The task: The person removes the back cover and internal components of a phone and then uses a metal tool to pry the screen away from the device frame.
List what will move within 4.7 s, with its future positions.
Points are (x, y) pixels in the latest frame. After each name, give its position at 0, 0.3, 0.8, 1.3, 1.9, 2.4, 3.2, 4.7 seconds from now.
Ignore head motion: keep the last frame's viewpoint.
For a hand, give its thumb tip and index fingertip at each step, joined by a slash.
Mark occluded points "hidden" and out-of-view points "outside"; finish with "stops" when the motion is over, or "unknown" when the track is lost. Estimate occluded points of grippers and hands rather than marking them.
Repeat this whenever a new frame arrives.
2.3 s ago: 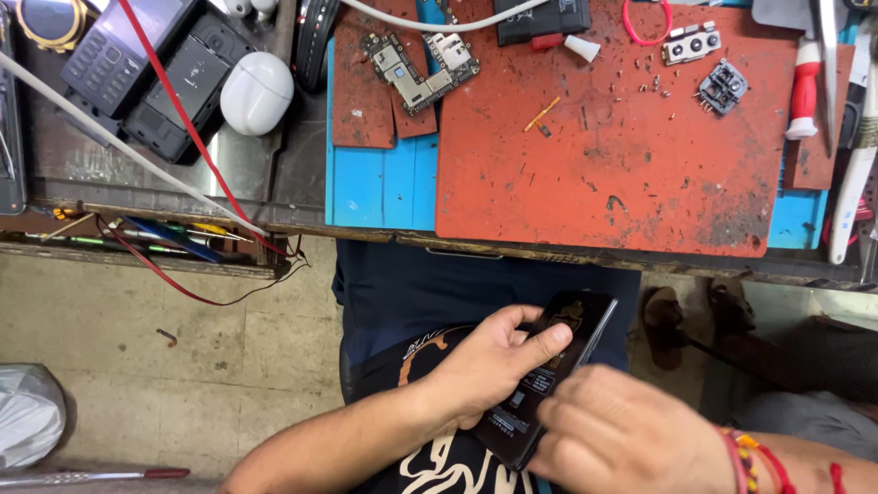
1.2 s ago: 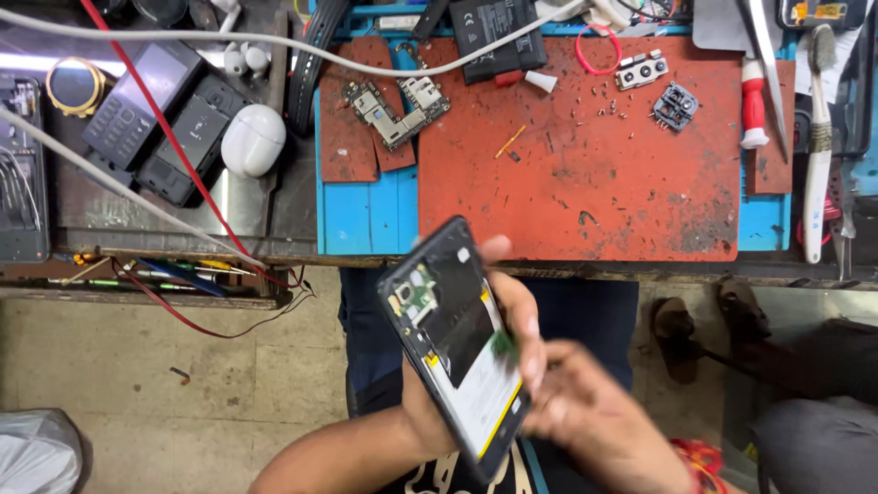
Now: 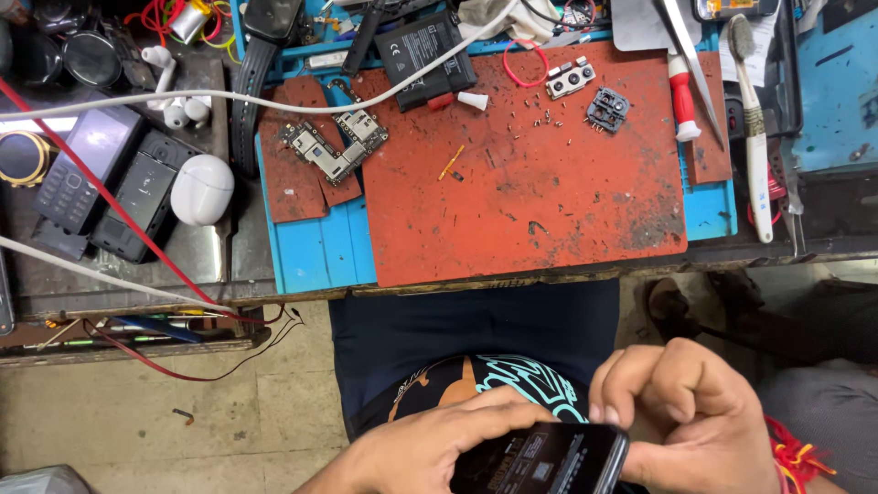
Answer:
black smartphone: (528, 464) (531, 468) (532, 470) (530, 467) (523, 462) (526, 461) (523, 431) (536, 373)
left hand: outside/(549, 429) outside/(545, 428) outside/(541, 424) outside/(539, 423) outside/(535, 414) outside/(536, 414) outside/(531, 396) (521, 349)/(525, 358)
right hand: (609, 457)/(677, 417) (621, 468)/(707, 447) (618, 469)/(688, 451) (618, 476)/(693, 459) (614, 470)/(668, 462) (609, 466)/(666, 460) (584, 436)/(653, 417) (532, 485)/(537, 474)

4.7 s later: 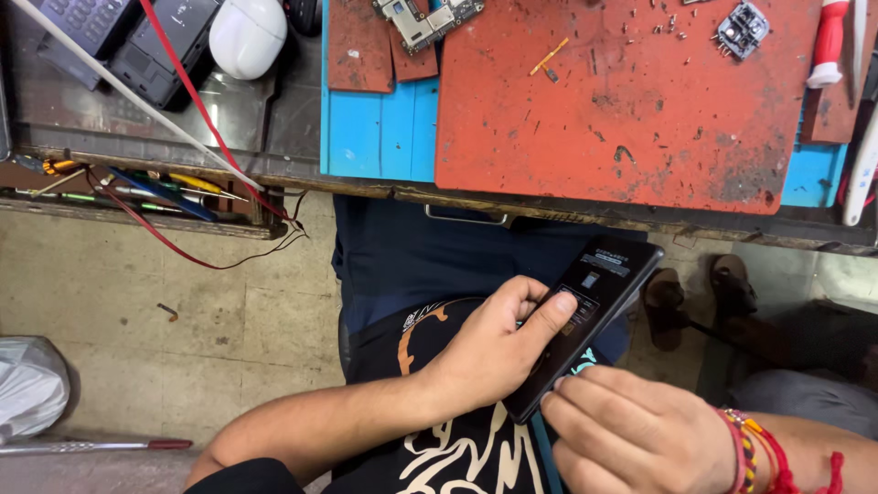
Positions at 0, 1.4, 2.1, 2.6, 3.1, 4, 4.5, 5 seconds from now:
black smartphone: (582, 329) (579, 353) (569, 360) (576, 355) (602, 337) (582, 384) (578, 385) (573, 405)
left hand: (565, 302)/(561, 313) (594, 396)/(582, 352) (571, 374)/(564, 376) (571, 371)/(582, 366) (600, 329)/(621, 345) (599, 454)/(627, 354) (596, 452)/(620, 356) (573, 469)/(606, 368)
right hand: (563, 439)/(574, 429) (662, 360)/(703, 341) (645, 353)/(718, 347) (645, 338)/(719, 319) (646, 344)/(723, 323) (642, 414)/(722, 409) (637, 410)/(718, 409) (643, 417)/(732, 407)

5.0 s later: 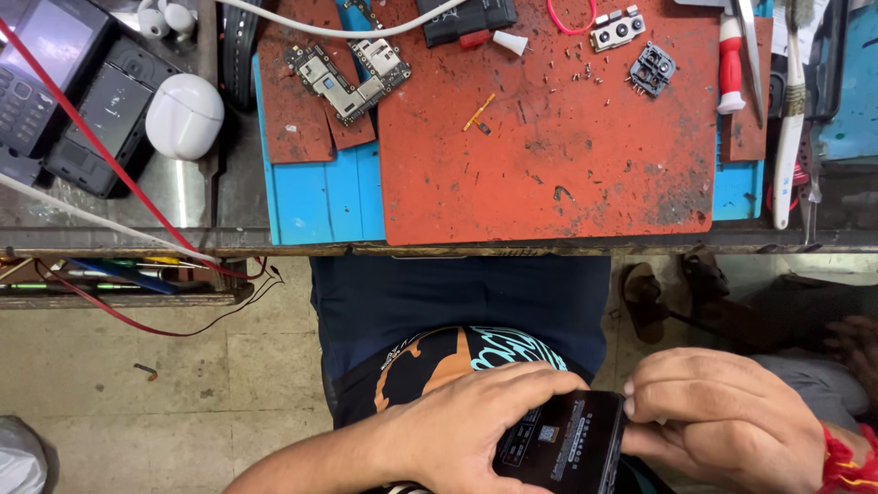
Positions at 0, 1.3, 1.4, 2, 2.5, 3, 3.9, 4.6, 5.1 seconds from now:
black smartphone: (542, 439) (509, 368) (504, 368) (479, 385) (445, 349) (446, 290) (513, 225) (550, 207) (590, 193)
black phone back frame: hidden (511, 373) (507, 373) (480, 389) (448, 353) (503, 300) (678, 80) stops
left hand: outside/(574, 394) (456, 347)/(567, 308) (446, 343)/(558, 318) (396, 367)/(527, 335) (339, 354)/(468, 269) (313, 285)/(460, 189) (464, 214)/(487, 193) (506, 246)/(519, 202) (557, 232)/(570, 177)
right hand: (609, 446)/(688, 431) (572, 365)/(624, 323) (546, 367)/(592, 328) (530, 401)/(550, 384) (506, 439)/(532, 351) (551, 415)/(593, 293) (602, 308)/(612, 230) (651, 229)/(693, 177) (819, 208)/(862, 186)

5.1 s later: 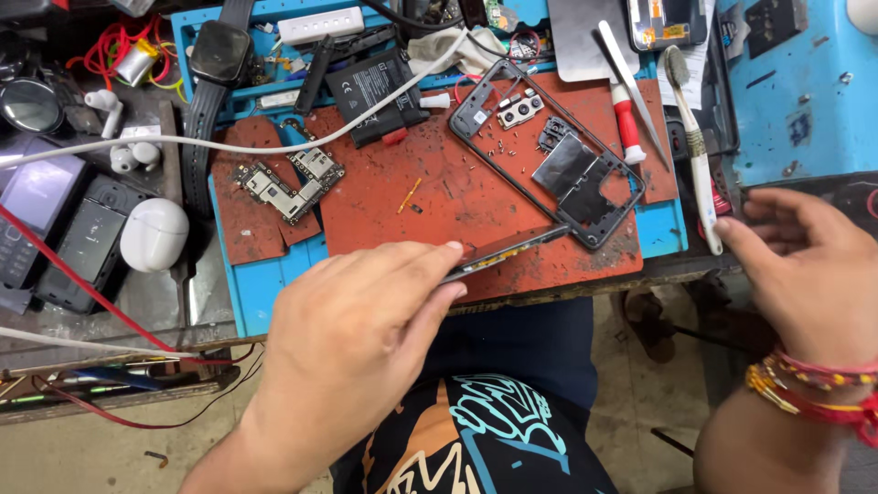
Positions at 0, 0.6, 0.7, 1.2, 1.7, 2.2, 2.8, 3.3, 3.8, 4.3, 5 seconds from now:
black smartphone: (473, 261) (479, 257) (481, 260) (479, 257) (483, 250) stops
metal tweezers: (632, 91) (632, 91) (632, 91) (644, 87) (644, 187) (645, 338) (620, 357) (608, 349) (610, 334) (616, 305) (602, 285)
left hand: (454, 295)/(453, 251) (460, 287)/(457, 252) (463, 288)/(460, 254) (463, 290)/(461, 254) (464, 283)/(461, 247) (466, 284)/(464, 243) (467, 292)/(465, 246) (466, 290)/(466, 248) (469, 291)/(469, 248) stops
right hand: (725, 224)/(757, 199) (764, 222)/(781, 212) (735, 204)/(750, 195) (660, 149)/(667, 121) (728, 194)/(739, 170) (572, 295)/(616, 291) (551, 300)/(592, 298) (552, 302)/(594, 293) (555, 308)/(584, 290) (583, 302)/(580, 297) (580, 304)/(566, 298)

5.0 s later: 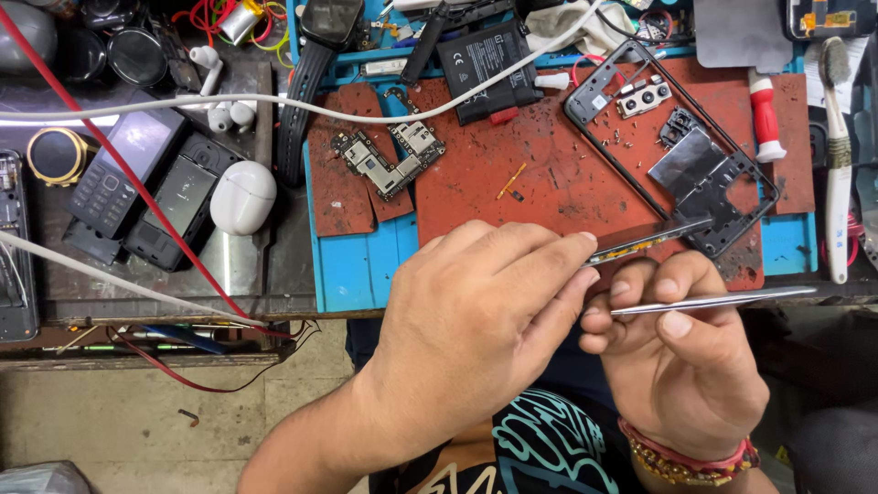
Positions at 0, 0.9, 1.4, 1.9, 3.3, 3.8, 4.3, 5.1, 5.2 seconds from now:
metal tweezers: (713, 301) (722, 308) (717, 297) (760, 351) (638, 364) (628, 366) (611, 358) (628, 362) (628, 359)
right hand: (681, 318)/(665, 309) (681, 326)/(673, 315) (675, 318)/(671, 316) (679, 319)/(742, 313) (601, 293)/(643, 322) (590, 285)/(613, 305) (580, 279)/(589, 302) (584, 278)/(603, 291) (586, 276)/(603, 289)

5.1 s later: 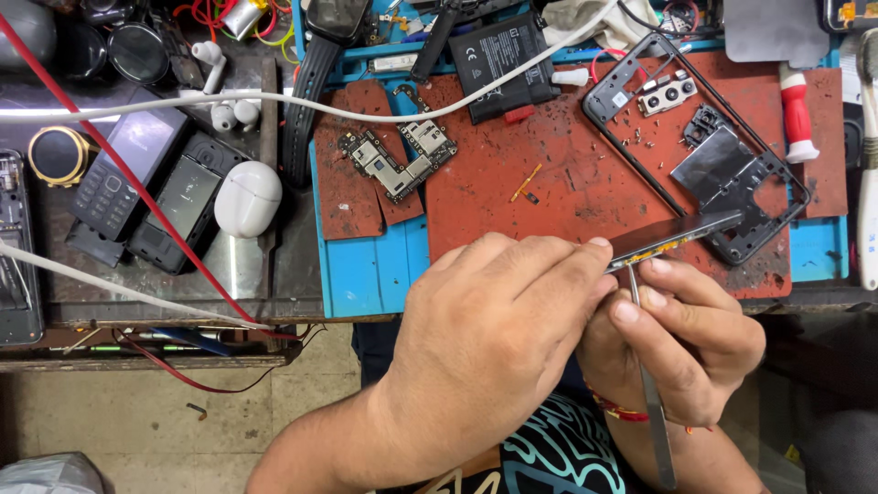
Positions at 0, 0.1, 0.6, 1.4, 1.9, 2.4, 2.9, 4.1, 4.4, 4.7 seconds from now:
black smartphone: (628, 250) (630, 249) (628, 248) (629, 251) (625, 248) (630, 247) (631, 251) (628, 265) (628, 273) (625, 278)
metal tweezers: (650, 380) (650, 377) (643, 374) (642, 374) (660, 371) (693, 368) (811, 355) (810, 306) (795, 326) (789, 359)
left hand: (602, 296)/(602, 247) (601, 295)/(601, 247) (601, 294)/(601, 245) (596, 298)/(602, 249) (601, 294)/(601, 245) (604, 296)/(604, 244) (608, 297)/(605, 247) (596, 307)/(607, 262) (597, 318)/(605, 269) (598, 328)/(604, 280)
right hand: (604, 288)/(624, 304) (606, 286)/(624, 302) (602, 291)/(619, 308) (603, 286)/(618, 302) (608, 292)/(628, 298) (637, 285)/(659, 295) (822, 352)/(778, 317) (765, 298)/(814, 261) (740, 303)/(784, 295) (724, 310)/(778, 312)

